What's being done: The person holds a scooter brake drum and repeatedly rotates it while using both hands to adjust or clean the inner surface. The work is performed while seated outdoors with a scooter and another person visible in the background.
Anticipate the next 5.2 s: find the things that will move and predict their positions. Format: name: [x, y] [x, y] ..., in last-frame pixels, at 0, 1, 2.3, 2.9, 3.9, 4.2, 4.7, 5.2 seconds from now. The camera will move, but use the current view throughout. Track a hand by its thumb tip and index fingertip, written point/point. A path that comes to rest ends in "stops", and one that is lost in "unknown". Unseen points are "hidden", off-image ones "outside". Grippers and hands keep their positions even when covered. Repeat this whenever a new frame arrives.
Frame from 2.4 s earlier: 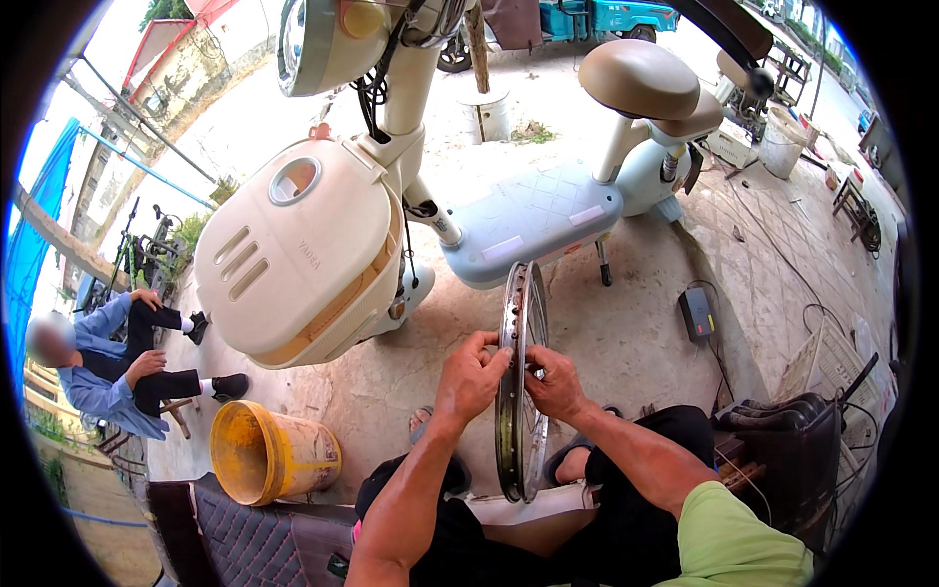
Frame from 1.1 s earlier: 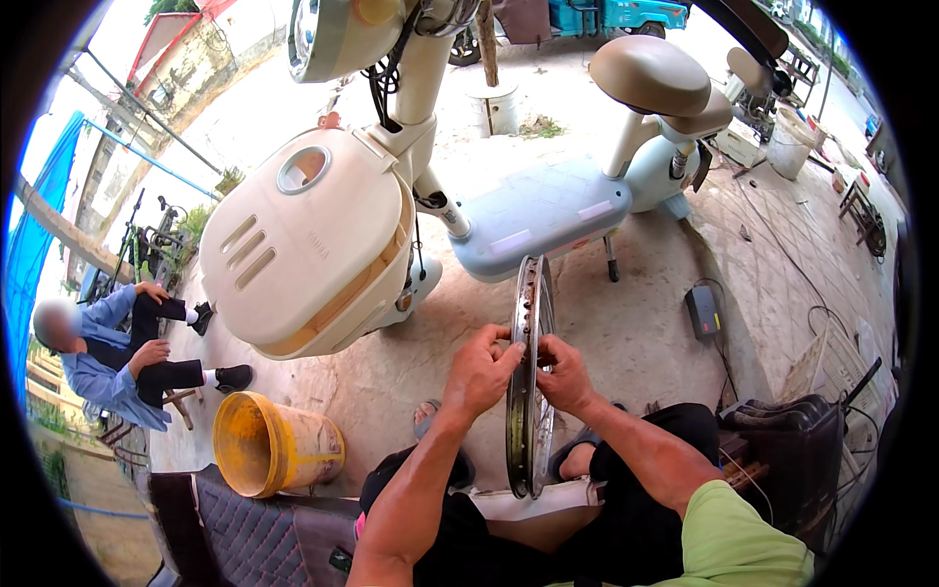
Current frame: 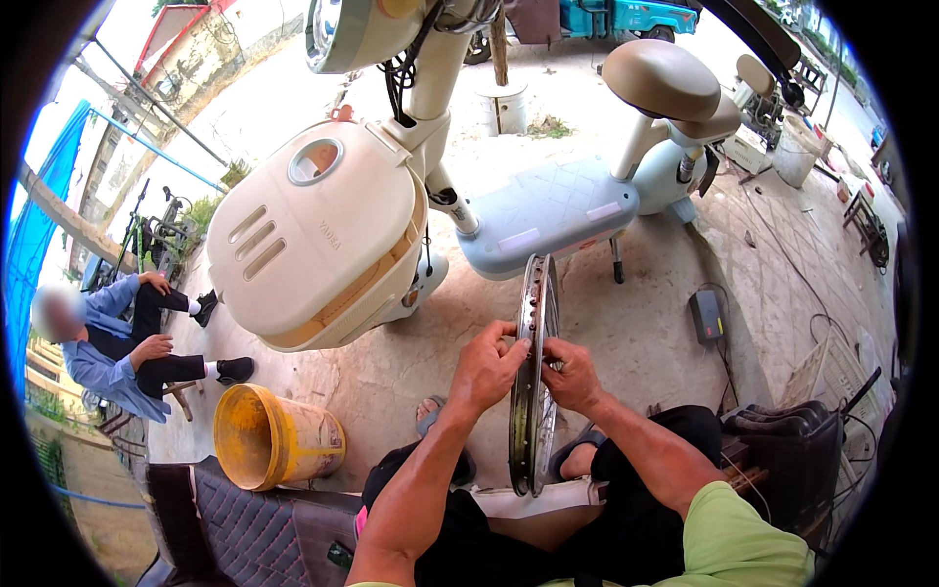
right hand: [533, 362]/[531, 348] [540, 356]/[540, 347] [544, 352]/[543, 344] stops

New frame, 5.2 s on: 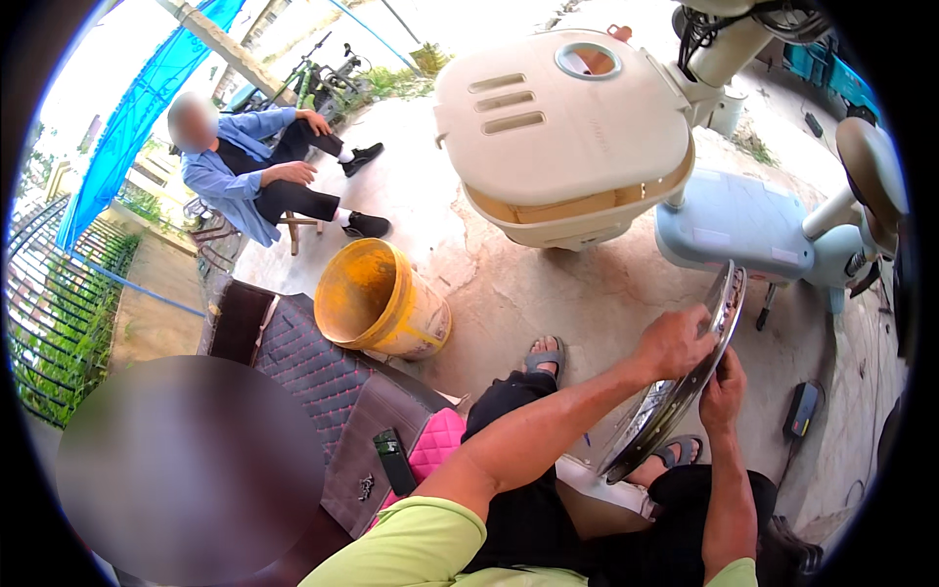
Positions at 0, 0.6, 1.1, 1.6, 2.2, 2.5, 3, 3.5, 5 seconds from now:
chrome spoked wheel rim: [676, 379] [680, 378] [686, 382] [681, 378] [700, 378] [701, 377] [705, 381] [692, 367] [678, 377]

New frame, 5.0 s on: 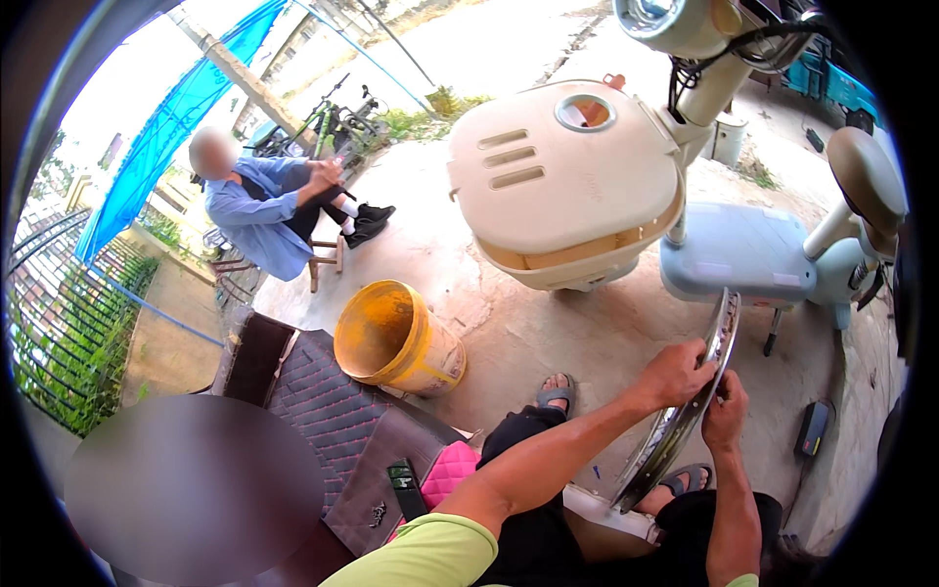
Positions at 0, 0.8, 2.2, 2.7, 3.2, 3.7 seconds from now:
left hand: [713, 363]/[700, 364] [715, 376]/[719, 359] [689, 316]/[695, 325] [688, 331]/[680, 334] [696, 337]/[686, 336] [699, 338]/[692, 338]
right hand: [708, 383]/[711, 378] [715, 376]/[720, 374] [701, 389]/[708, 372] [687, 400]/[689, 381] [690, 380]/[696, 370] [692, 378]/[694, 368]

